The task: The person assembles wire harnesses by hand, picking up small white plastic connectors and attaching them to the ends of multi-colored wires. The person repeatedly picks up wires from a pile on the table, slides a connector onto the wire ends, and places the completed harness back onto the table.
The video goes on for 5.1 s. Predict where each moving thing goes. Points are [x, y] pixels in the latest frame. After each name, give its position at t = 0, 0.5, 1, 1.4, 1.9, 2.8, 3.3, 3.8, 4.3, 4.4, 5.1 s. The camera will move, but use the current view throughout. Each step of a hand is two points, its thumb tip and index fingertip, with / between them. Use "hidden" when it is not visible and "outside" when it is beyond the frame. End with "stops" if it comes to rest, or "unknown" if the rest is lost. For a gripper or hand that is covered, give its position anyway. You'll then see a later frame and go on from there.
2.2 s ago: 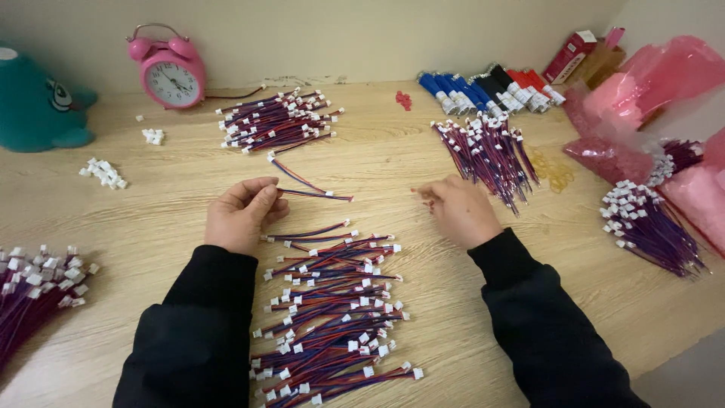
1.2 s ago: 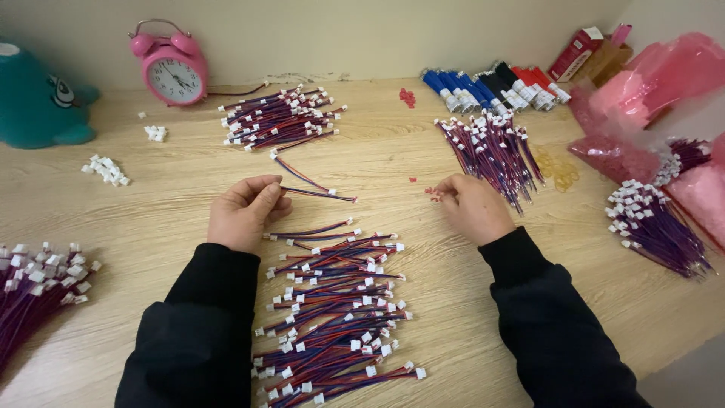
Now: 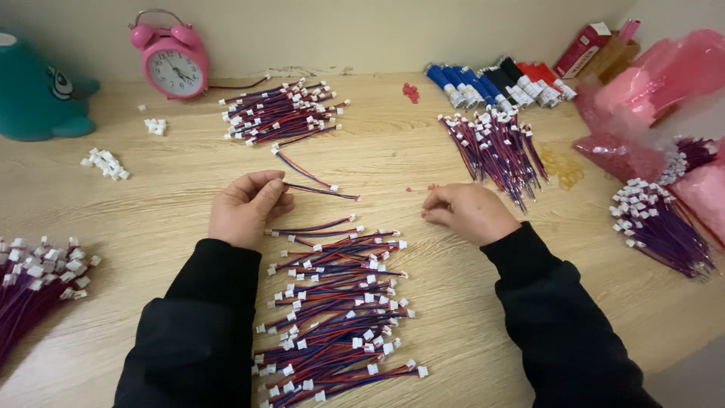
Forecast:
red and blue wire with white connectors: [318, 190] [319, 191] [302, 184] [298, 183] [299, 186] [293, 182] [297, 181] [299, 182] [299, 184] [301, 185] [318, 220]
right hand: [429, 219]/[424, 211] [419, 205]/[423, 205] [324, 172]/[316, 165] [304, 180]/[302, 174] [309, 171]/[314, 164] [294, 184]/[292, 171] [294, 185]/[290, 175] [293, 187]/[288, 182] [300, 189]/[294, 179] [301, 191]/[295, 180] [298, 181]/[314, 176]

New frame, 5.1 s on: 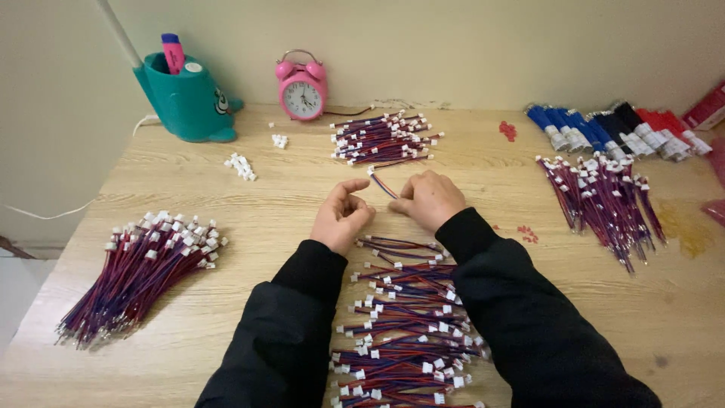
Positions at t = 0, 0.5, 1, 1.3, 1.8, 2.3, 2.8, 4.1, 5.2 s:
red and blue wire with white connectors: [391, 193] [394, 205] [408, 201] [401, 206] [403, 208] [404, 209] [404, 210] [401, 204] [380, 197]
left hand: [372, 210]/[368, 186] [366, 194]/[369, 186] [374, 199]/[373, 197] [373, 202]/[368, 199] [370, 200]/[369, 194] [372, 202]/[370, 195] [373, 203]/[371, 196] [366, 196]/[365, 191] [370, 194]/[366, 186]
right hand: [388, 204]/[403, 201] [416, 214]/[421, 214] [454, 189]/[457, 190] [514, 231]/[514, 224] [512, 210]/[516, 211] [505, 219]/[507, 215] [487, 225]/[493, 227] [497, 222]/[501, 218] [388, 205]/[387, 193]

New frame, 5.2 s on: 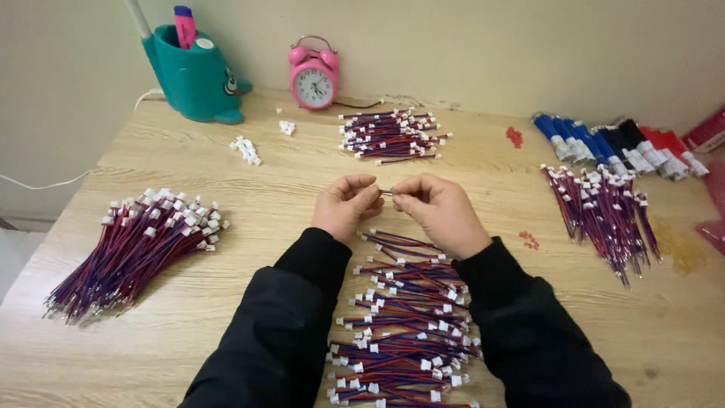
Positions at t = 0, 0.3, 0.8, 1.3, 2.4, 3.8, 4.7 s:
left hand: [376, 189]/[372, 180] [378, 189]/[370, 176] [379, 192]/[371, 179] [376, 190]/[369, 178] [378, 193]/[371, 176] [376, 194]/[371, 179] [393, 197]/[390, 176]
right hand: [396, 200]/[395, 189] [392, 195]/[386, 175] [384, 198]/[382, 178] [382, 194]/[378, 192] [382, 199]/[379, 194] [381, 198]/[378, 196] [402, 199]/[395, 190]

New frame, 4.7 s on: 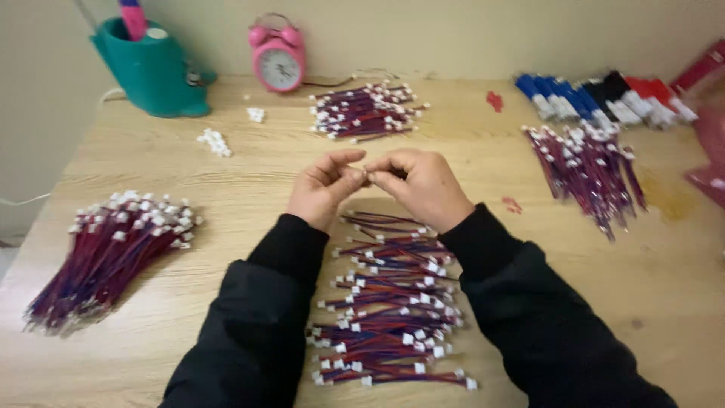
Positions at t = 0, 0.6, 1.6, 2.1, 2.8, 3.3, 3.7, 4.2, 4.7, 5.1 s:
large pile of wire harnesses: [387, 304] [395, 305] [392, 320] [389, 330] [388, 330] [385, 328] [385, 320] [378, 308] stops
red and blue wire with white connectors: hidden hidden hidden hidden hidden hidden [382, 136] [382, 136] [386, 146] [390, 165]
left hand: [366, 174]/[362, 153] [380, 246]/[375, 214] [383, 283]/[378, 251] [370, 279]/[376, 263] [382, 291]/[371, 241] [404, 302]/[414, 260] [398, 295]/[399, 253] [332, 171]/[336, 150] [355, 152]/[353, 146] [348, 174]/[350, 167]
right hand: [372, 174]/[364, 166] [453, 269]/[455, 237] [439, 295]/[438, 267] [463, 258]/[461, 244] outside/[460, 272] [390, 354]/[429, 265] [444, 298]/[483, 231] [473, 207]/[501, 203] [451, 216]/[456, 190] [456, 203]/[450, 191]

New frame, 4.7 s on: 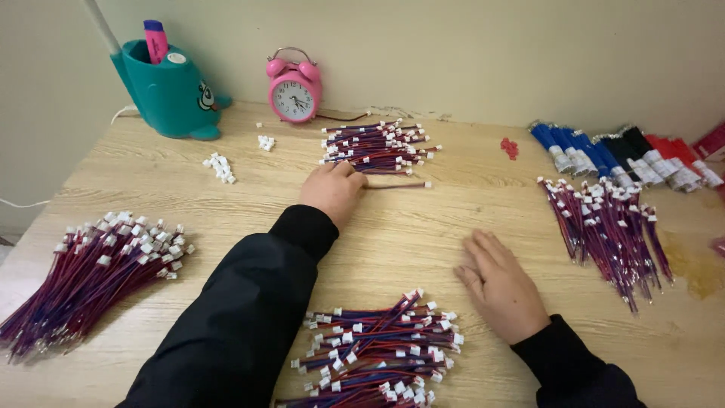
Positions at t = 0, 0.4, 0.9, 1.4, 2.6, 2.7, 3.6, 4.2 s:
red and blue wire with white connectors: [395, 186] [398, 208] [392, 215] [393, 220] [393, 227] [394, 226] [372, 220] [374, 219]
left hand: [363, 188]/[362, 183] [353, 213]/[356, 205] [361, 224]/[366, 214] [361, 225]/[364, 215] [363, 223]/[365, 216] [363, 224]/[365, 216] [357, 216]/[358, 207] [359, 218]/[355, 199]
right hand: [459, 269]/[466, 241] [465, 258]/[460, 245] [498, 256]/[500, 248] [492, 249]/[497, 249] [505, 238]/[504, 242] [499, 239]/[503, 242] [392, 219]/[393, 211] [384, 236]/[389, 222]

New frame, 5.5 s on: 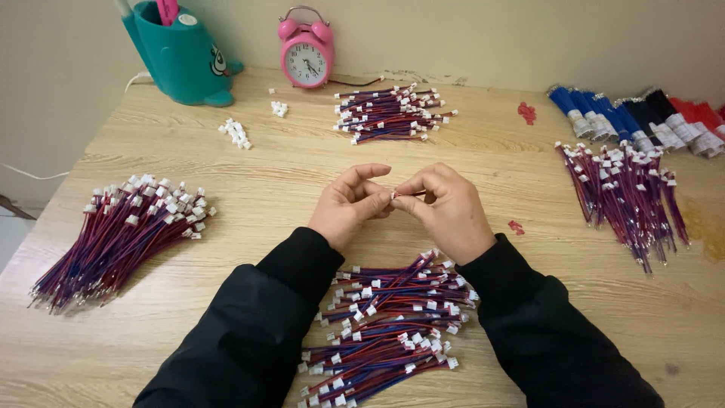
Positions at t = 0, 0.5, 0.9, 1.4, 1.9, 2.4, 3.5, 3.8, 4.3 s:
red and blue wire with white connectors: [402, 194] [403, 192] [399, 194] [399, 196] [400, 196] [406, 232] [406, 250] stops
red and blue wire with white connectors: hidden hidden hidden hidden hidden hidden hidden [386, 171] [395, 187]
left hand: [389, 195]/[386, 169] [389, 191]/[383, 168] [388, 193]/[383, 169] [388, 193]/[386, 171] [388, 195]/[383, 165] [379, 210]/[389, 182] [349, 189]/[350, 155] [352, 173]/[346, 154] [373, 182]/[372, 174]
right hand: [393, 200]/[398, 188] [394, 195]/[393, 188] [394, 198]/[392, 193] [391, 198]/[391, 194] [398, 200]/[393, 190] [403, 194]/[396, 190] [394, 173]/[398, 169] [411, 166]/[414, 163] [416, 184]/[417, 181]

